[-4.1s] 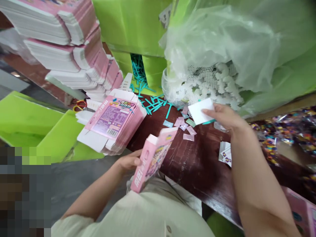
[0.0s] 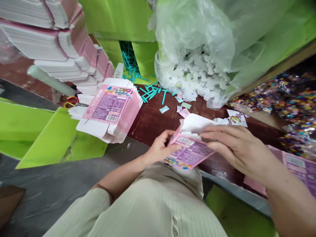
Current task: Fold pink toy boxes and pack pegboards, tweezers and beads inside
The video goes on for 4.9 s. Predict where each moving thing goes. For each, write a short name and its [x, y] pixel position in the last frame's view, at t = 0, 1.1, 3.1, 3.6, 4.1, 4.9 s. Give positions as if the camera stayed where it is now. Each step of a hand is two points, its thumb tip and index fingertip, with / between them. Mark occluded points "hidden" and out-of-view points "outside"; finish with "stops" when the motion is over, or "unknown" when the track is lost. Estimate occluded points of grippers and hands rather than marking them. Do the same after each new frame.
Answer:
pink toy box: [190, 146] [187, 172] hidden outside stops
pink toy box: [108, 107] [108, 107] [108, 107] [108, 107] [113, 108] [187, 148]
left hand: [182, 147]/[178, 137] [178, 151]/[181, 147] unknown
right hand: [202, 142]/[197, 136] [202, 163]/[200, 154] unknown

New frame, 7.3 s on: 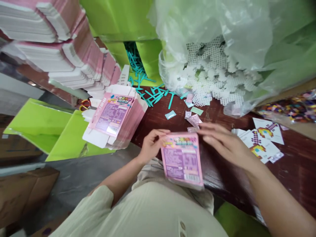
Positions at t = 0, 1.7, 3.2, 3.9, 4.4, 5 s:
pink toy box: [182, 159] [189, 147] [169, 129] [190, 138] [189, 148] [246, 200]
white pegboard with bead packet: hidden hidden [309, 89] outside [289, 140] outside
left hand: [167, 139]/[165, 138] [182, 145]/[180, 132] [169, 131]/[162, 124] [188, 142]/[180, 131] [191, 149]/[181, 135] [255, 188]/[238, 167]
right hand: [200, 138]/[192, 130] [302, 134]/[307, 140] [301, 98]/outside outside [298, 152]/[314, 138] outside

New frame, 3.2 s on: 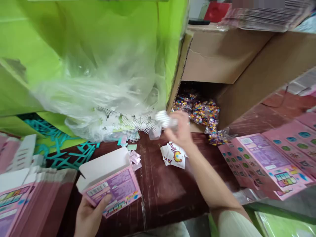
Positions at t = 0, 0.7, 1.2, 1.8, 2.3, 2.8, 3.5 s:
pink toy box: [111, 186] [132, 183] [133, 197] [175, 216] [181, 230] [155, 233] outside
white pegboard with bead packet: [165, 120] [203, 130] [187, 141] [207, 175] [205, 197] hidden hidden
left hand: [109, 191]/[102, 185] [130, 191]/[121, 182] [131, 199]/[123, 186] [174, 204]/[167, 188] outside/[168, 207] [147, 231]/[143, 203] [137, 224]/[137, 211]
right hand: [166, 125]/[165, 113] [199, 130]/[201, 122] [193, 146]/[193, 134] [226, 183]/[211, 165] [202, 205]/[191, 190] [150, 217]/[145, 204] [165, 225]/[159, 213]

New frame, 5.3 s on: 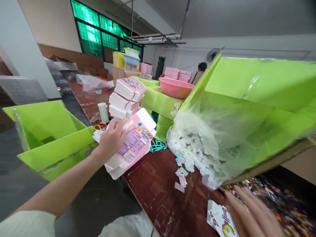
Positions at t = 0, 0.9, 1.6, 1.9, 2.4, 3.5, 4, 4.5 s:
pink toy box: [132, 140] [169, 215] [178, 215] [177, 215] [159, 199] [165, 193] [171, 201] [171, 201]
white pegboard: hidden hidden hidden hidden hidden [206, 168] outside [238, 222]
left hand: [132, 131]/[131, 122] [165, 198]/[170, 184] [179, 187]/[177, 187] [177, 191]/[177, 188] [146, 177]/[146, 173] [162, 179]/[163, 172] [227, 212]/[230, 205] [229, 203]/[229, 199]
right hand: [219, 208]/[213, 189] [187, 210]/[187, 196] [193, 199]/[191, 200] [195, 197]/[189, 200] [187, 160]/[190, 167] [201, 166]/[203, 164] [273, 230]/[279, 233] unknown

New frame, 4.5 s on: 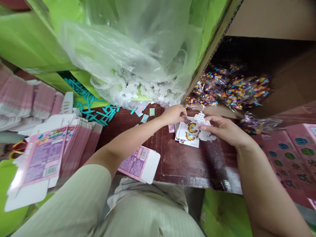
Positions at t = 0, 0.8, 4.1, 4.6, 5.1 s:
pink toy box: [138, 163] [132, 160] [116, 150] [115, 148] [133, 152]
white pegboard: [191, 137] [152, 148] hidden hidden hidden
left hand: [187, 121]/[186, 118] [139, 175]/[130, 148] [107, 169]/[95, 160] [110, 169]/[99, 156] [127, 175]/[120, 153]

